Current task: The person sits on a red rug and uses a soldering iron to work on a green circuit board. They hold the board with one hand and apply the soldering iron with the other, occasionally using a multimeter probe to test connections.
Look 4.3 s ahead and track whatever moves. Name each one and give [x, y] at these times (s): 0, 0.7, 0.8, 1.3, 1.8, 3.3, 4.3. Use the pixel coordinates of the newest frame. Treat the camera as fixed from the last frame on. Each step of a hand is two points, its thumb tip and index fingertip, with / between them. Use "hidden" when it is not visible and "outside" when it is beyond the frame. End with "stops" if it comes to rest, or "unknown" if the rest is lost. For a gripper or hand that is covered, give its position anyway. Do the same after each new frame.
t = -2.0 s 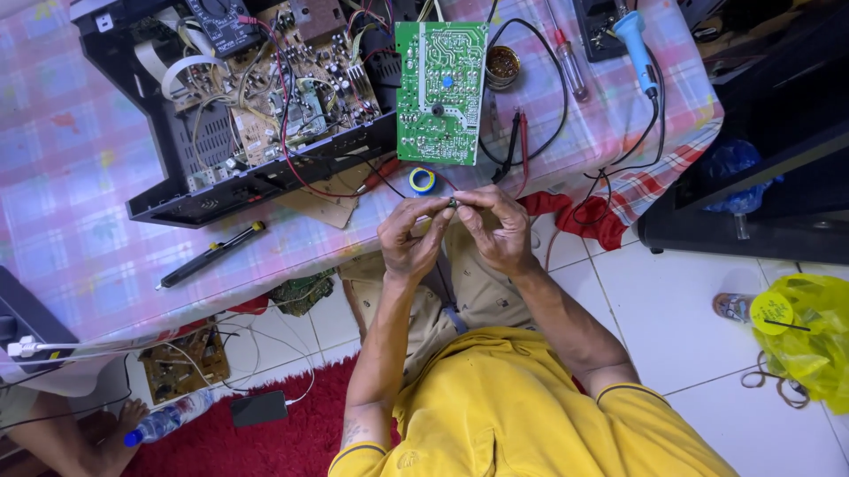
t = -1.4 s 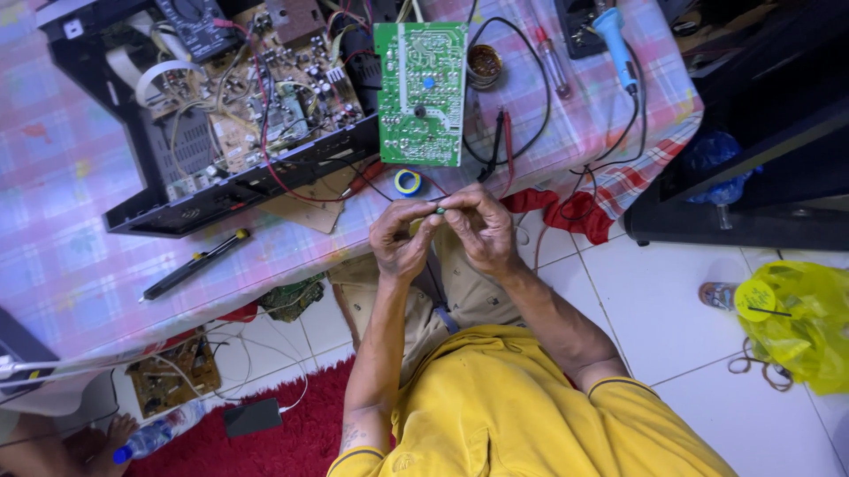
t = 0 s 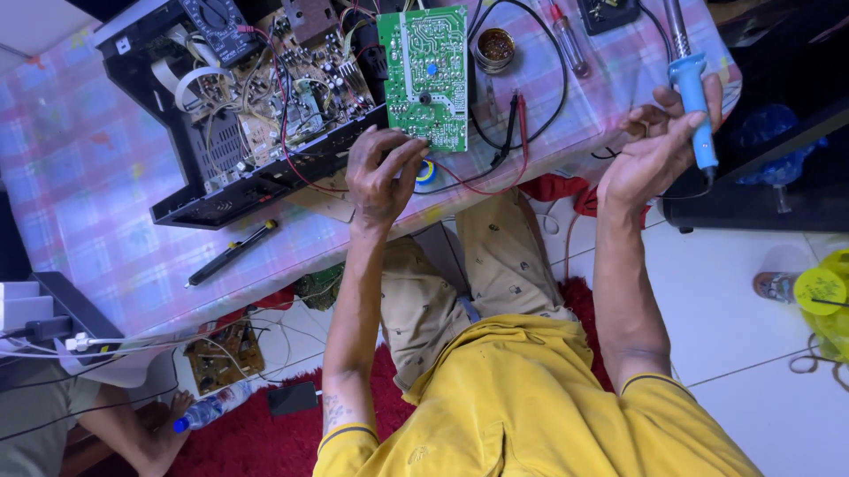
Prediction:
blue-handled soldering iron: [688, 80] [732, 142] [729, 144] [714, 152] [704, 148] outside outside
small green electronic component: [428, 146] [424, 304] [417, 308] [404, 305] [396, 295] [391, 197] [391, 197]
left hand: [422, 150]/[423, 139] [408, 302]/[413, 311] [393, 303]/[408, 311] [394, 306]/[396, 305] [388, 300]/[386, 298] [376, 208]/[374, 209] [377, 209]/[372, 226]
right hand: [700, 124]/[708, 82] [740, 204]/[755, 155] [735, 205]/[750, 158] [723, 208]/[737, 162] [715, 203]/[727, 159] outside [553, 39]/[559, 20]

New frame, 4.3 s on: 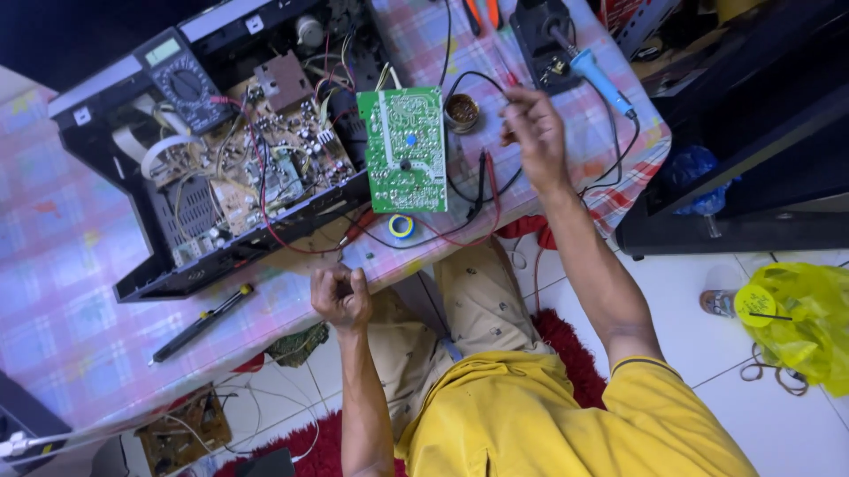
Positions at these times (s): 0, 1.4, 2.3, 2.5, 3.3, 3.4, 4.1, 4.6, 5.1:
left hand: [357, 269]/[352, 284] [364, 261]/[356, 284] [365, 262]/[358, 288] [366, 264]/[360, 289] [368, 263]/[362, 290] [368, 262]/[362, 290] [366, 263]/[360, 291] [356, 320]/[357, 316] [537, 346]/[526, 331]
right hand: [512, 106]/[515, 90] [520, 77]/[515, 63] [536, 117]/[542, 99] [527, 125]/[527, 117] [521, 130]/[520, 126] [520, 131]/[518, 127] [542, 138]/[554, 118] [607, 204]/[624, 197] [669, 172]/[663, 176]

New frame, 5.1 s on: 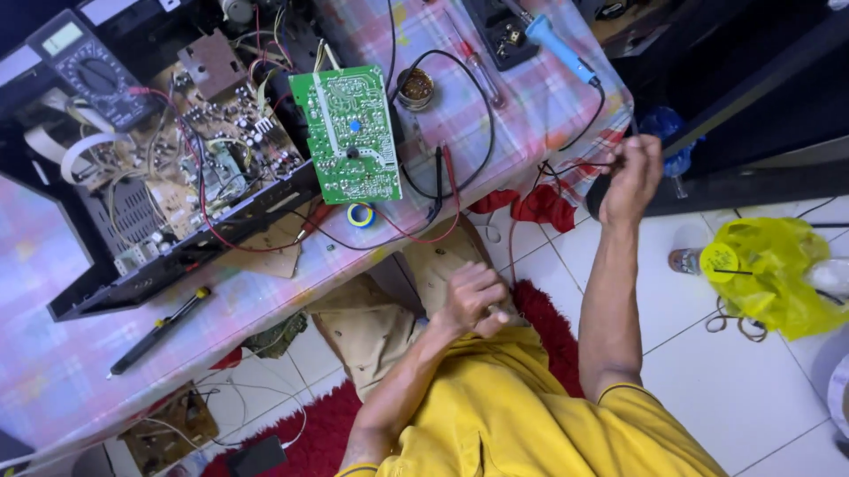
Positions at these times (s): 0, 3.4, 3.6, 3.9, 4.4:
black power plug with cord: [621, 159] hidden [525, 35] [424, 149] [401, 190]
left hand: [502, 323]/[494, 308] [406, 282]/[407, 277] [372, 276]/[369, 278] [355, 261]/[344, 274] [357, 254]/[348, 269]

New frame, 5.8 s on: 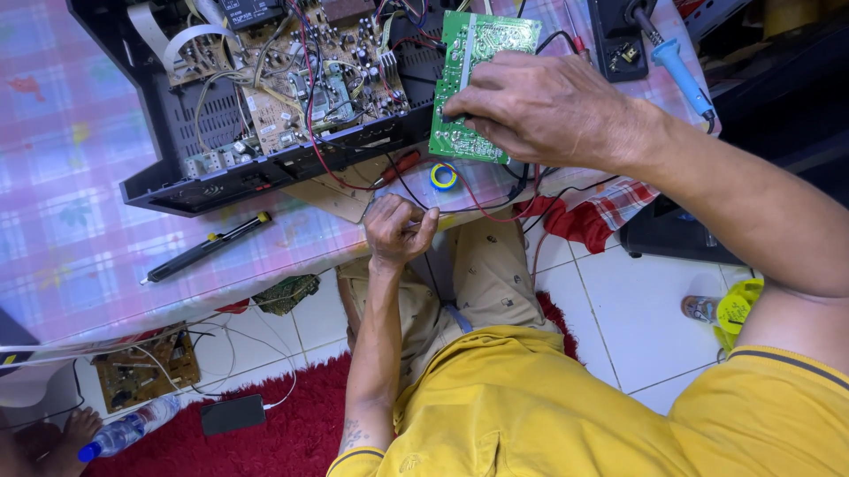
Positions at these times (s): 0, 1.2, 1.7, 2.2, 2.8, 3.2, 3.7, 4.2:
black power plug with cord: [452, 114] [452, 132] [450, 134] [448, 129] stops
left hand: [432, 207]/[415, 225] [433, 204]/[415, 223] [433, 206]/[414, 223] [432, 205]/[414, 222] [431, 196]/[424, 188] [432, 156]/[420, 147] [437, 155]/[427, 147] [438, 155]/[429, 147]
right hand: [471, 120]/[453, 105] [460, 141]/[455, 128] [460, 145]/[454, 132] [455, 139]/[455, 130] [451, 137]/[451, 127] stops

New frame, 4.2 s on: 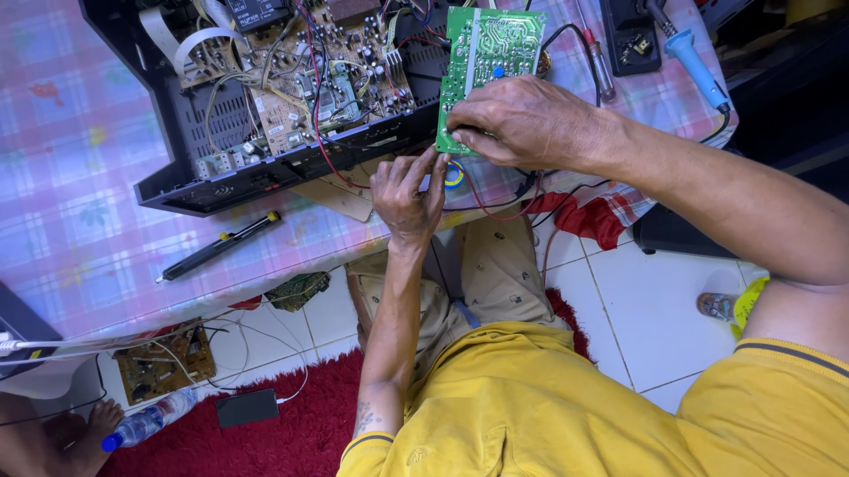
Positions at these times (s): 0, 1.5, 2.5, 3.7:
black power plug with cord: [452, 127] [453, 124] [454, 125] [553, 81]
right hand: [459, 137]/[452, 128] [461, 132]/[454, 120] [462, 132]/[453, 120] [573, 95]/[548, 71]

